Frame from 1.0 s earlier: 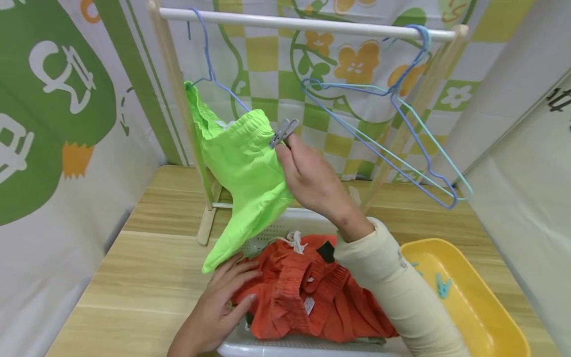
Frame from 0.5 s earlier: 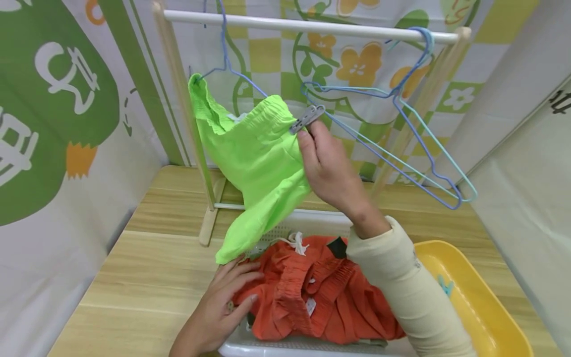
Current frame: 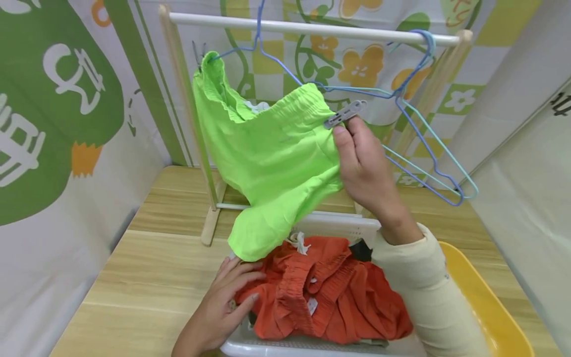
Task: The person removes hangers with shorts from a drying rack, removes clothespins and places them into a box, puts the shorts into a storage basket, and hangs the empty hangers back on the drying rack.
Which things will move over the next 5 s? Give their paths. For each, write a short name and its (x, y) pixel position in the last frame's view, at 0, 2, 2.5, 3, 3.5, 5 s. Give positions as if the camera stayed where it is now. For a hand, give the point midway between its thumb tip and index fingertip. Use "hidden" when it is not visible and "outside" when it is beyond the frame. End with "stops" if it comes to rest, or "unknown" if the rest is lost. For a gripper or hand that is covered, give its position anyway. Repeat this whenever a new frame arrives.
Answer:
neon green shorts: (272, 159) hidden (355, 273) (351, 281) (348, 283) (351, 288)
blue wire hanger: (257, 77) hidden (352, 199) (341, 215) (332, 220) (340, 235)
gray clothespin: (345, 114) hidden hidden (445, 234) (429, 239) (441, 254)
gray clothespin: (199, 55) hidden (234, 196) (233, 218) (231, 221) (241, 241)
left hand: (267, 283) (250, 268) (226, 225) (237, 232) (234, 235) (241, 254)

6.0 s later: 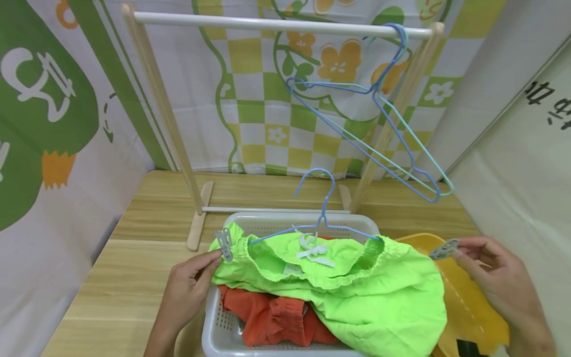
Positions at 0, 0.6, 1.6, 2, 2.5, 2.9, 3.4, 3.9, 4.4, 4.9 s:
right hand: (453, 248) (442, 259) (349, 240) (267, 242) (228, 244) stops

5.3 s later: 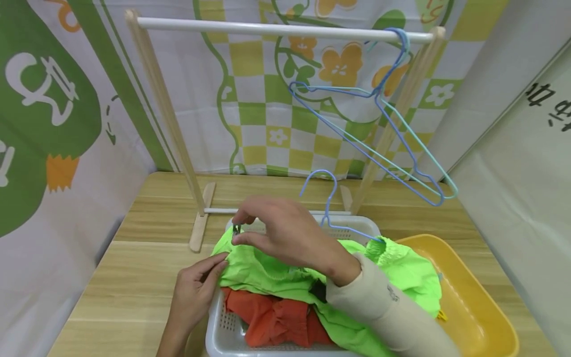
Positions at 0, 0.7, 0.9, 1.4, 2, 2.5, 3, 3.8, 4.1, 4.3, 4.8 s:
blue wire hanger: (325, 233) (325, 233) (325, 233) (325, 233) (325, 233) (325, 233) (325, 233) (328, 235) (324, 240) (320, 245) (322, 256)
gray clothespin: (236, 230) (340, 218) (386, 224) (438, 255) hidden hidden hidden hidden hidden hidden hidden
left hand: (234, 258) (234, 259) (234, 259) (235, 259) (234, 260) (234, 259) (234, 259) (243, 255) (250, 256) (258, 256) (261, 256)
right hand: (239, 233) (351, 218) (398, 221) (443, 254) (435, 278) (437, 260) (420, 256) (420, 256) (423, 256) (427, 256) (431, 259)

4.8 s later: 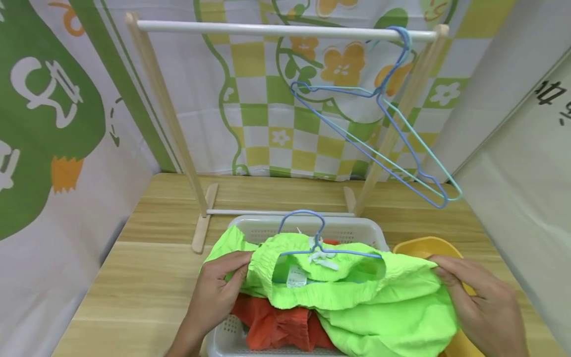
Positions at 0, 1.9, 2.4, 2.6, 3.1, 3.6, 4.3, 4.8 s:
neon green shorts: (343, 292) (333, 293) (322, 294) stops
blue wire hanger: (319, 260) (300, 276) (309, 279) (312, 280) (319, 279) (320, 277) (349, 272) (355, 226)
left hand: (262, 258) (248, 264) (253, 266) (255, 266) (258, 262) (254, 263) (256, 268) (260, 275)

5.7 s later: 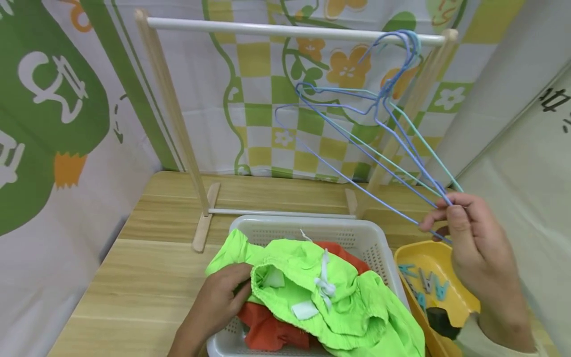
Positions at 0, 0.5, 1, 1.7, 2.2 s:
blue wire hanger: (373, 141) (354, 120) (348, 121) (344, 126) (344, 126)
left hand: (263, 276) (264, 280) (268, 286) (268, 300) (260, 285)
right hand: (448, 207) (417, 174) (406, 169) (396, 209) (394, 315)

